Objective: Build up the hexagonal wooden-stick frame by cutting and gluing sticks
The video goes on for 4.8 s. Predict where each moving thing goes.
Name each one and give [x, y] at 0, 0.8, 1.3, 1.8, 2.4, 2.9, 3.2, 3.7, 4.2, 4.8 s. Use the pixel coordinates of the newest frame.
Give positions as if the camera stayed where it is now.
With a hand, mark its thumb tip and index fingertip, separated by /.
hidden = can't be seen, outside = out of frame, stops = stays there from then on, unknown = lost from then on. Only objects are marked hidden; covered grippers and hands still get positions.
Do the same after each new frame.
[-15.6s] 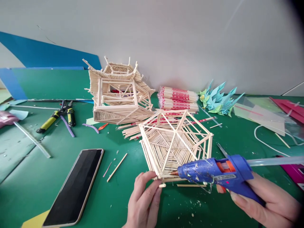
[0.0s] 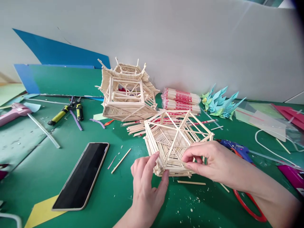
thin wooden stick: [178, 167] [178, 166] [178, 166] [179, 166] [179, 166] [181, 166] [182, 166] [182, 166] [188, 165] [187, 164]
left hand: [161, 168]/[160, 154] [160, 169]/[161, 156] [160, 170]/[163, 157] [161, 171]/[165, 161] [161, 169]/[165, 160] [160, 170]/[165, 161] [171, 165]/[175, 165] [171, 165]/[175, 166] [167, 163]/[174, 165] [164, 165]/[174, 164]
right hand: [190, 164]/[190, 171] [188, 164]/[182, 173] [189, 165]/[187, 175] [188, 164]/[195, 175] [190, 164]/[198, 173] [189, 163]/[199, 175] [190, 162]/[199, 173] [191, 163]/[200, 173] [208, 154]/[197, 143] [206, 168]/[195, 144]

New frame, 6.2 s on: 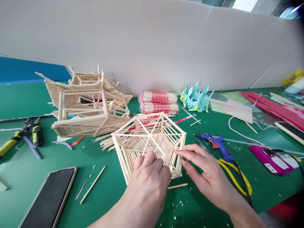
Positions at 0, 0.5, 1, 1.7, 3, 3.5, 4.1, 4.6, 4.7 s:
thin wooden stick: hidden hidden hidden hidden hidden [162, 179] [153, 182] stops
left hand: [163, 177]/[164, 187] [163, 177]/[164, 189] [164, 175]/[163, 189] [161, 178]/[164, 185] [163, 177]/[163, 187] [157, 175]/[172, 173] [137, 189]/[141, 182] stops
right hand: [184, 162]/[174, 154] [183, 163]/[175, 162] [183, 162]/[174, 162] [184, 163]/[174, 162] [182, 171]/[173, 159] [180, 170]/[174, 160] [179, 180]/[171, 177] [176, 176]/[169, 174] [175, 176]/[170, 174]

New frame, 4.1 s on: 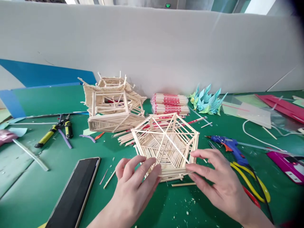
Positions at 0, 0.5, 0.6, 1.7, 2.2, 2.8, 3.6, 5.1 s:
thin wooden stick: [171, 171] [171, 171] [171, 170] [167, 174] [155, 172] [154, 173] [169, 171] [170, 176]
left hand: [157, 176]/[161, 170] [157, 174]/[161, 170] [156, 175]/[161, 170] [152, 175]/[156, 165] [149, 177]/[155, 172] [148, 176]/[155, 175] [156, 173]/[162, 171] [155, 176]/[161, 170]
right hand: [194, 172]/[187, 168] [191, 169]/[185, 166] [190, 169]/[185, 167] [186, 174]/[178, 166] [160, 175]/[155, 173] [160, 173]/[155, 172] [186, 170]/[181, 167] [192, 171]/[186, 168]

